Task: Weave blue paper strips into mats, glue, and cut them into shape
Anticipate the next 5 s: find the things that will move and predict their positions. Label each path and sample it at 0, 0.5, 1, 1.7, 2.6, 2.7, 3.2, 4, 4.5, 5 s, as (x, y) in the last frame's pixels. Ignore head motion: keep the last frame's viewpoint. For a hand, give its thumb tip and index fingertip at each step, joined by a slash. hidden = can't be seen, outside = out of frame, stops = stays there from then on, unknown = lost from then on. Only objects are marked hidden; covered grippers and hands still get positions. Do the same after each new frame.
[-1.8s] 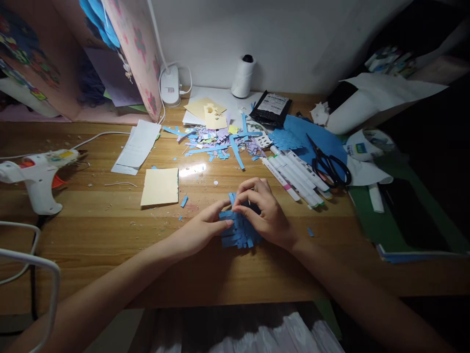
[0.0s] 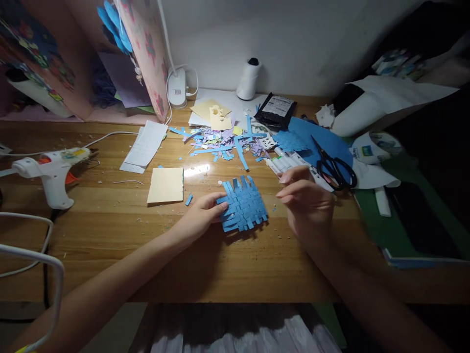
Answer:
blue woven paper mat: (243, 206) (242, 212) (243, 214) (244, 220) (240, 200) (239, 198) (240, 194) (237, 194) (235, 191) (237, 196)
left hand: (234, 204)/(238, 197) (237, 206)/(243, 200) (236, 208)/(242, 201) (239, 225)/(245, 199) (232, 208)/(238, 189) (234, 210)/(238, 188) (242, 209)/(246, 196) (238, 204)/(238, 195) (235, 201)/(236, 192) (237, 206)/(237, 194)
right hand: (276, 197)/(272, 198) (235, 210)/(234, 210) (240, 212)/(239, 211) (240, 221)/(239, 219) (241, 211)/(242, 211) (242, 207)/(242, 209) (239, 199)/(241, 198) (251, 196)/(253, 195) (246, 204)/(247, 207) (242, 206)/(241, 204)

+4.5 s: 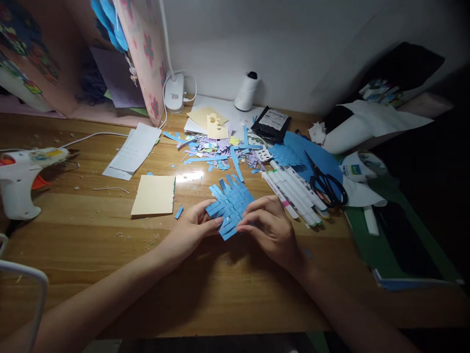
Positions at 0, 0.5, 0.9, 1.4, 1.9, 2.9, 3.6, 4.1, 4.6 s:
blue woven paper mat: (231, 206) (234, 211) (234, 211) (226, 193) (226, 190) (228, 191) (237, 210) (234, 244) (236, 256)
left hand: (231, 218)/(232, 207) (233, 224)/(233, 209) (232, 222)/(232, 205) (218, 206)/(219, 193) (218, 204)/(217, 191) (212, 202)/(217, 195) (205, 198)/(219, 182) (237, 231)/(240, 231) (235, 232)/(241, 246)
right hand: (242, 221)/(243, 225) (238, 223)/(237, 221) (253, 208)/(253, 214) (253, 211)/(258, 212) (256, 201)/(256, 193) (270, 187)/(272, 178) (256, 201)/(261, 190) (244, 223)/(238, 215) (241, 227)/(236, 231)

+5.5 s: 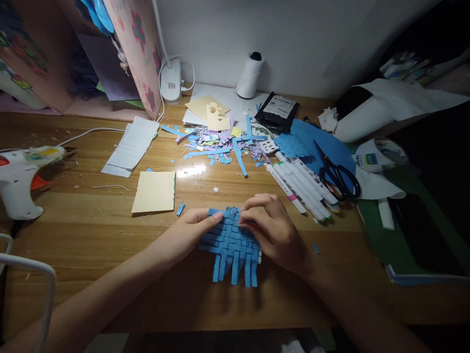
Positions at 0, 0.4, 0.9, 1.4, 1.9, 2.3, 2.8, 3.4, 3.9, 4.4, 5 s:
blue woven paper mat: (234, 241) (232, 232) (230, 244) (234, 241) (235, 239) (234, 238) (234, 238) (229, 215) (222, 207) (213, 197) (209, 195)
left hand: (231, 216)/(235, 225) (228, 211)/(233, 222) (233, 219)/(233, 233) (229, 213)/(236, 224) (231, 216)/(238, 228) (230, 216)/(234, 229) (230, 217)/(231, 231) (219, 198)/(218, 212) (211, 191)/(214, 200) (201, 183)/(207, 187) (195, 181)/(202, 185)
right hand: (247, 219)/(241, 223) (273, 198)/(274, 200) (236, 230)/(233, 231) (259, 220)/(256, 227) (238, 228)/(249, 222) (243, 218)/(243, 228) (238, 222)/(247, 231) (237, 231)/(237, 221) (243, 225)/(244, 222) (260, 199)/(260, 196) (320, 170)/(317, 172)

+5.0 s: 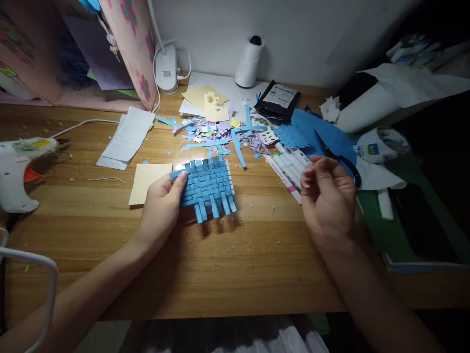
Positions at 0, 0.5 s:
blue woven paper mat: (206, 186) (229, 210)
left hand: (192, 172)/(199, 176) (215, 189)/(217, 204)
right hand: (320, 159)/(317, 160) (257, 201)/(248, 201)

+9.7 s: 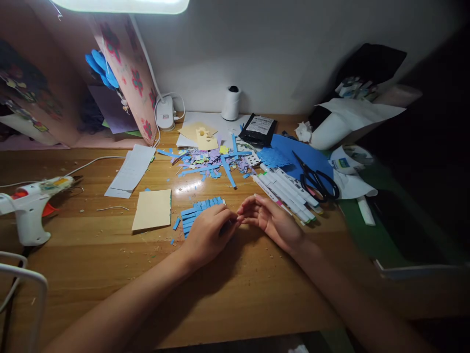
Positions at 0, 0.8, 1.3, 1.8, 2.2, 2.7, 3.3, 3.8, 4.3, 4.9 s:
blue woven paper mat: (198, 214) (214, 229) (223, 216) (230, 216) (229, 211) (216, 203) (211, 197) (198, 189) (202, 193) (208, 198)
black scissors: (314, 177) (314, 177) (314, 177) (314, 177) (314, 177) (309, 177) (307, 174) (261, 215) (240, 233) (242, 230)
left hand: (238, 222)/(236, 224) (215, 203)/(205, 206) (221, 196)/(218, 201) (224, 199)/(226, 213) (229, 208)/(226, 211) (217, 195)/(211, 191) (211, 190)/(209, 190) (195, 178)/(196, 178) (201, 182)/(202, 183) (206, 186)/(207, 185)
right hand: (254, 196)/(246, 206) (241, 208)/(239, 207) (241, 215)/(245, 219) (244, 208)/(252, 217) (268, 188)/(272, 196) (311, 187)/(321, 182) (310, 183)/(316, 178) (275, 208)/(244, 233) (256, 230)/(225, 260) (253, 228)/(240, 253)

